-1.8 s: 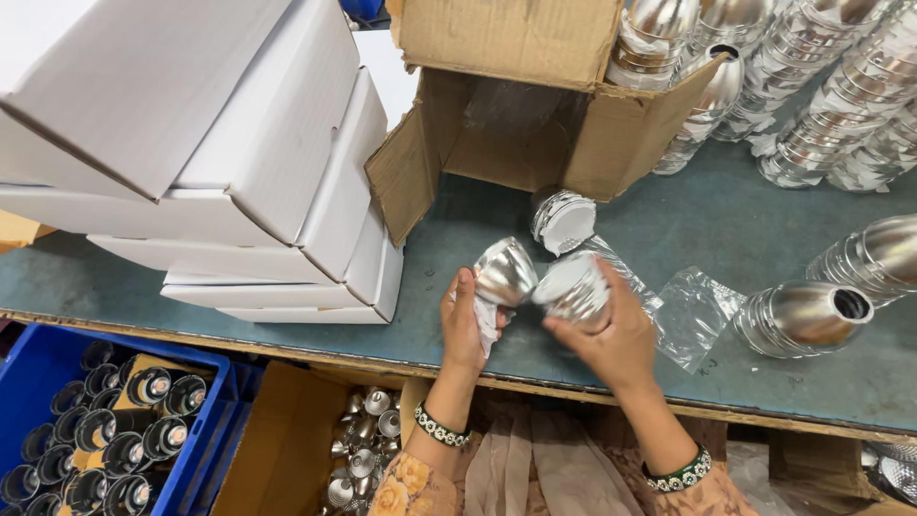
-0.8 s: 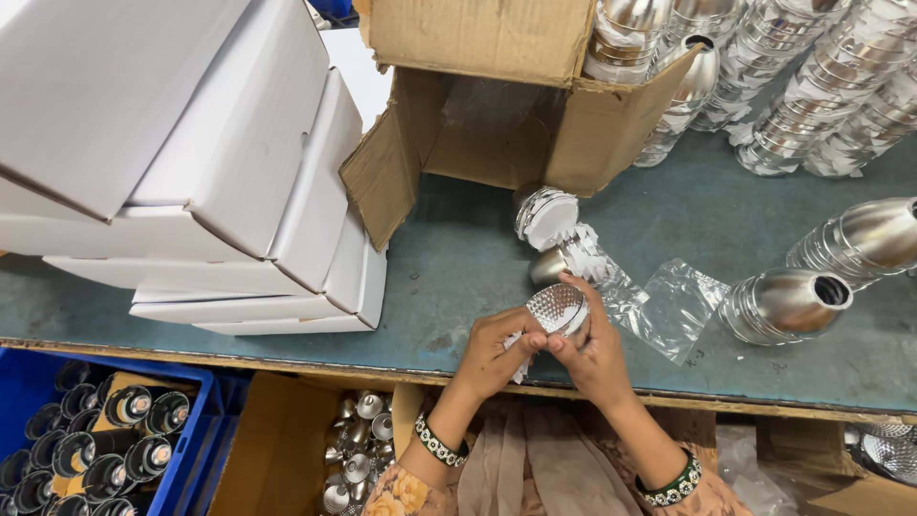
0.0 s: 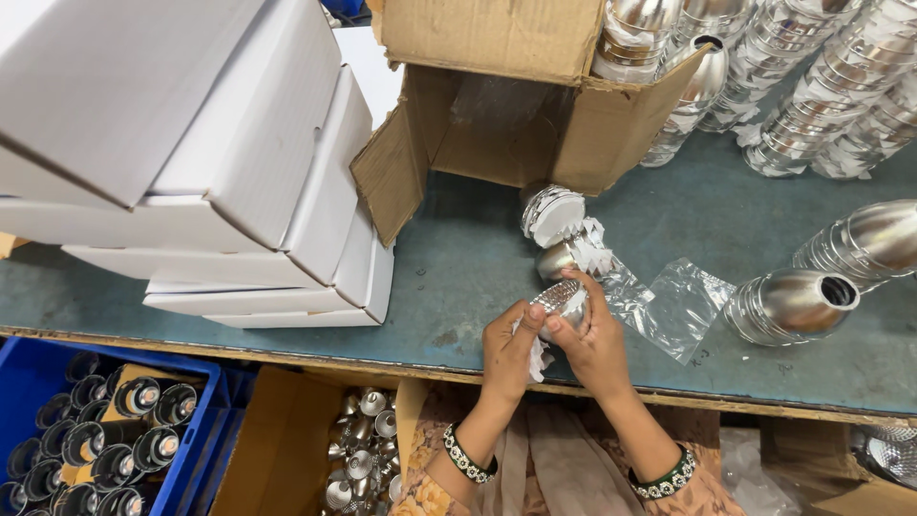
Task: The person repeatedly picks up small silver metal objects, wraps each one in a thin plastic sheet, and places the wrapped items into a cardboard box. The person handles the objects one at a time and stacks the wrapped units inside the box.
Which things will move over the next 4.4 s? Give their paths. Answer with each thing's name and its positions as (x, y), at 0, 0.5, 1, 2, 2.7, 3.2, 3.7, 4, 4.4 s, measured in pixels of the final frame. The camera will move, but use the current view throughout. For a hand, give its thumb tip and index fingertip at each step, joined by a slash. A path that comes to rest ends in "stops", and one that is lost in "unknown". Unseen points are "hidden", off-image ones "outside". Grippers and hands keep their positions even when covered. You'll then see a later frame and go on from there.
silver reflector cup: (559, 301) (561, 299) (570, 292) (798, 296) (808, 301) (808, 301) hidden hidden hidden
silver reflector cup: (559, 315) (560, 314) (541, 307) (519, 295) (546, 306) (575, 333) (839, 293) (816, 295) (816, 295)
crumpled white paper wad: (537, 357) (540, 358) (516, 347) (486, 338) (509, 343) (517, 351) (499, 342) (508, 341) (559, 368)
white paper liner: hidden hidden (544, 298) (518, 287) (604, 338) (608, 347) (866, 288) (821, 302) (577, 374)
left hand: (534, 307)/(548, 325) (546, 314)/(543, 332) (503, 297)/(520, 316) (475, 293)/(487, 299) (527, 316)/(521, 317) (545, 360)/(531, 344) (523, 333)/(514, 324) (526, 325)/(525, 304) (568, 350)/(567, 314)
right hand: (548, 320)/(567, 273) (554, 312)/(564, 274) (547, 319)/(572, 271) (760, 333)/(790, 246) (600, 317)/(585, 300) (610, 348)/(588, 300) (806, 332)/(873, 256) (794, 315)/(797, 280) (581, 364)/(574, 348)

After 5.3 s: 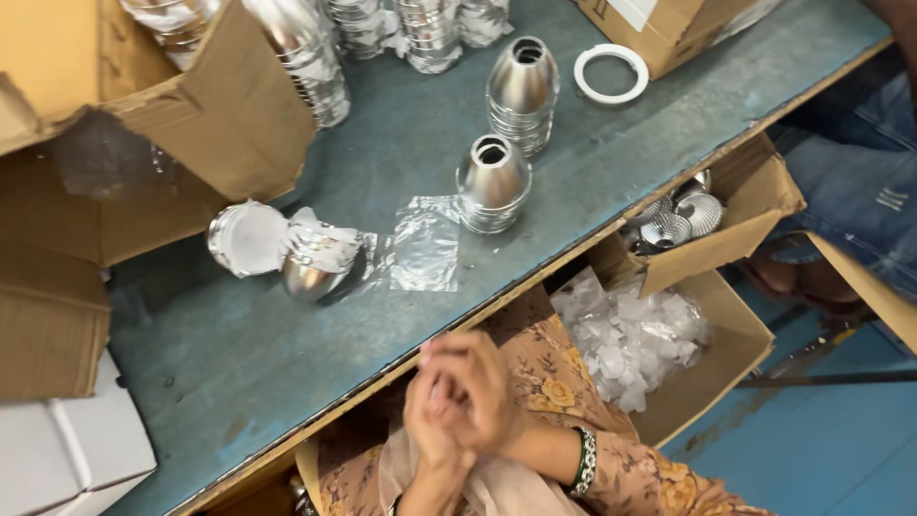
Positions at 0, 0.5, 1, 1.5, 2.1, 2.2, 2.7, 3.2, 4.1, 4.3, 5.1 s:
nested stack of silver cups: (319, 258) (319, 258) (319, 258) (319, 258) (337, 248) (348, 288) (344, 310) (351, 315) (368, 321) (370, 320) (349, 311)
crumpled white paper wad: (450, 390) (636, 367) (710, 341) hidden hidden hidden hidden hidden hidden hidden hidden
left hand: (434, 381)/(438, 356) (666, 374)/(642, 326) (548, 368)/(537, 344) (447, 388)/(439, 363) (381, 265)/(309, 214) (384, 303)/(321, 249) (384, 328)/(335, 276) (392, 330)/(345, 274) (401, 353)/(360, 285) (401, 354)/(363, 287) (391, 342)/(352, 286)
right hand: (433, 401)/(432, 360) (650, 349)/(614, 324) (791, 319)/(733, 316) (730, 259)/(719, 250) (374, 233)/(368, 231) (383, 269)/(374, 231) (384, 320)/(352, 259) (396, 319)/(356, 262) (412, 327)/(378, 273) (416, 329)/(379, 275) (385, 332)/(355, 247)

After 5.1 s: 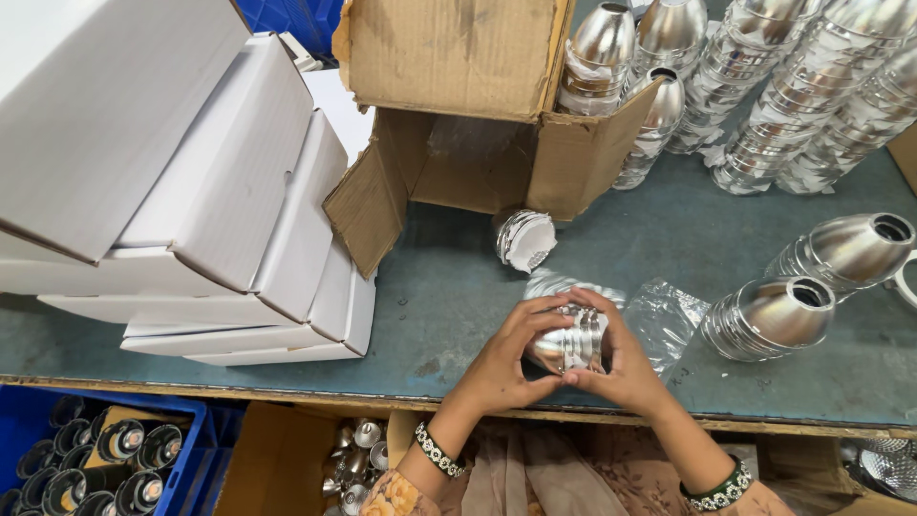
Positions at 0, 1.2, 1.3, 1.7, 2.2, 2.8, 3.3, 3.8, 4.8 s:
nested stack of silver cups: (567, 340) (577, 344) (575, 337) (553, 335) (546, 330) (547, 329) (544, 330) (548, 332) (550, 350)
white paper liner: hidden hidden hidden hidden (583, 341) (646, 317) (594, 296) (583, 248) (583, 248)
left hand: (568, 386)/(572, 321) (571, 394)/(563, 302) (572, 391)/(560, 296) (565, 369)/(555, 306) (560, 365)/(547, 306) (559, 361)/(541, 304) (560, 363)/(544, 305) (565, 368)/(549, 310) (564, 383)/(558, 324)
right hand: (565, 374)/(576, 290) (574, 382)/(584, 316) (573, 376)/(585, 311) (561, 384)/(570, 298) (599, 335)/(598, 300) (675, 316)/(679, 321) (597, 323)/(607, 284) (590, 344)/(605, 280) (574, 391)/(567, 318)

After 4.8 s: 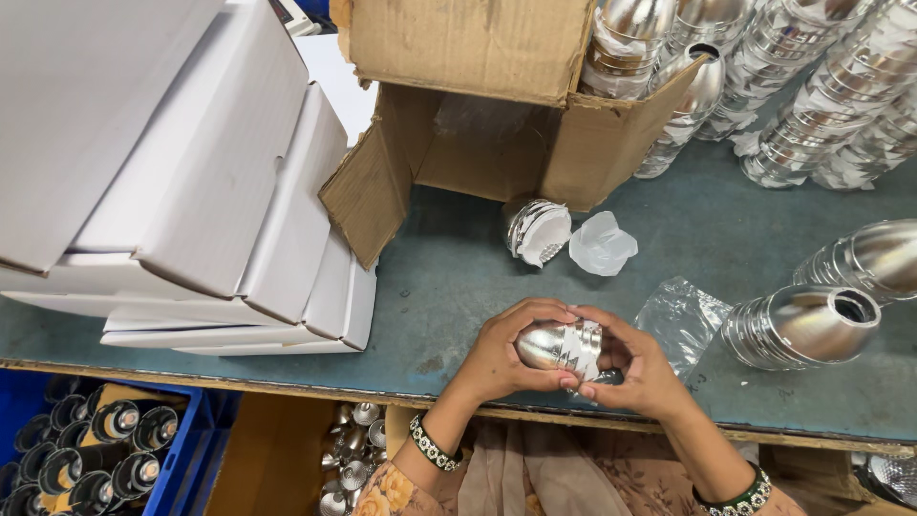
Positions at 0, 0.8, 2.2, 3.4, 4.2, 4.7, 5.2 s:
nested stack of silver cups: (559, 347) (532, 305) (536, 324) (545, 338) (520, 298) (522, 302) (523, 306)
silver reflector cup: hidden (635, 308) (830, 317) (830, 317) (830, 317) (830, 317) hidden
silver reflector cup: hidden hidden hidden hidden (616, 302) (658, 274) (831, 303)
white paper liner: hidden (550, 318) (608, 345) (604, 374) stops
left hand: (572, 383)/(568, 320) (544, 325)/(530, 277) (559, 356)/(547, 298) (558, 369)/(562, 310) (509, 305)/(509, 262) (538, 319)/(525, 270) (543, 325)/(530, 274)
right hand: (581, 388)/(576, 312) (611, 333)/(661, 281) (634, 332)/(632, 337) (562, 379)/(559, 315) (636, 328)/(633, 253) (635, 295)/(697, 252) (783, 309)/(901, 289)

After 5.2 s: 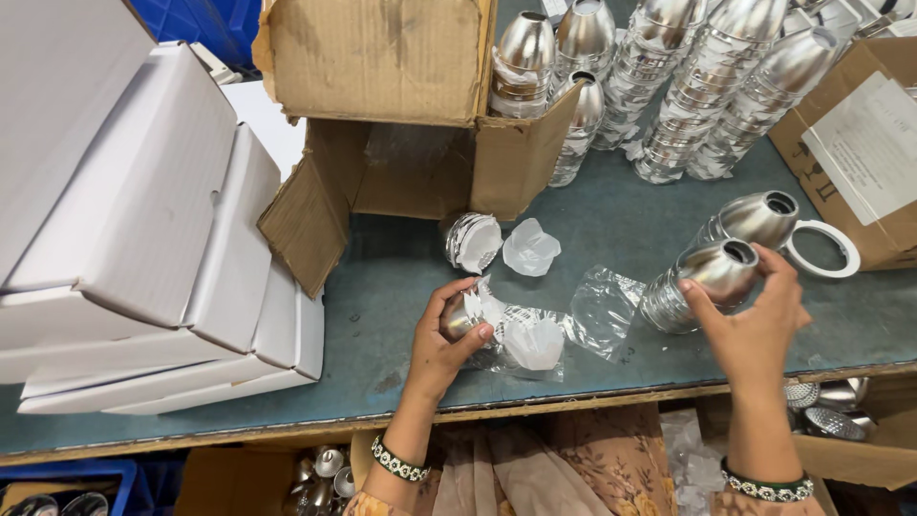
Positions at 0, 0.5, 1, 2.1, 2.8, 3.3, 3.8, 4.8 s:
nested stack of silver cups: (470, 315) (474, 315) (471, 316) (502, 336) (476, 321) (477, 319) (499, 340) (508, 350)
white paper liner: (534, 343) (534, 343) (534, 314) (529, 243) stops
white paper liner: hidden hidden hidden (527, 332) (584, 229) (532, 239) stops
left hand: (491, 329)/(473, 284) (494, 332)/(476, 285) (487, 328)/(469, 284) (521, 368)/(507, 305) (507, 342)/(484, 289) (509, 339)/(485, 285) (522, 372)/(512, 312) (524, 382)/(522, 322)
right hand: (686, 282)/(764, 251) (673, 284)/(750, 253) (547, 349)/(547, 337) (547, 329)/(538, 311) (618, 242)/(614, 239) (544, 270)/(546, 251) (518, 348)/(521, 291) (533, 368)/(521, 307)

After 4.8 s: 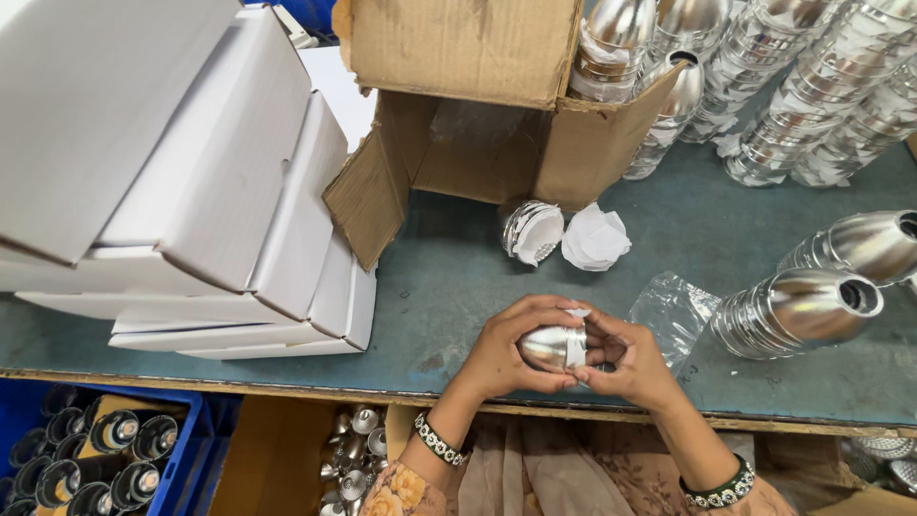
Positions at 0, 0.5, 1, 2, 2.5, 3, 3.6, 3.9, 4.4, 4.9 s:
nested stack of silver cups: (555, 347) (548, 337) (564, 332) (557, 357) (557, 339) (554, 323) (485, 312) (481, 308) (559, 370) (564, 406)
left hand: (568, 383)/(575, 322) (563, 346)/(559, 306) (575, 381)/(563, 305) (569, 401)/(568, 328) (573, 377)/(567, 307) (567, 358)/(547, 278) (505, 343)/(489, 263) (504, 337)/(479, 261) (575, 387)/(560, 334) (598, 446)/(561, 357)
right hand: (578, 368)/(573, 303) (561, 369)/(562, 289) (578, 353)/(569, 291) (575, 387)/(563, 319) (569, 363)/(567, 289) (553, 347)/(566, 288) (596, 326)/(599, 297) (591, 328)/(593, 301) (595, 384)/(583, 381) (672, 400)/(640, 395)

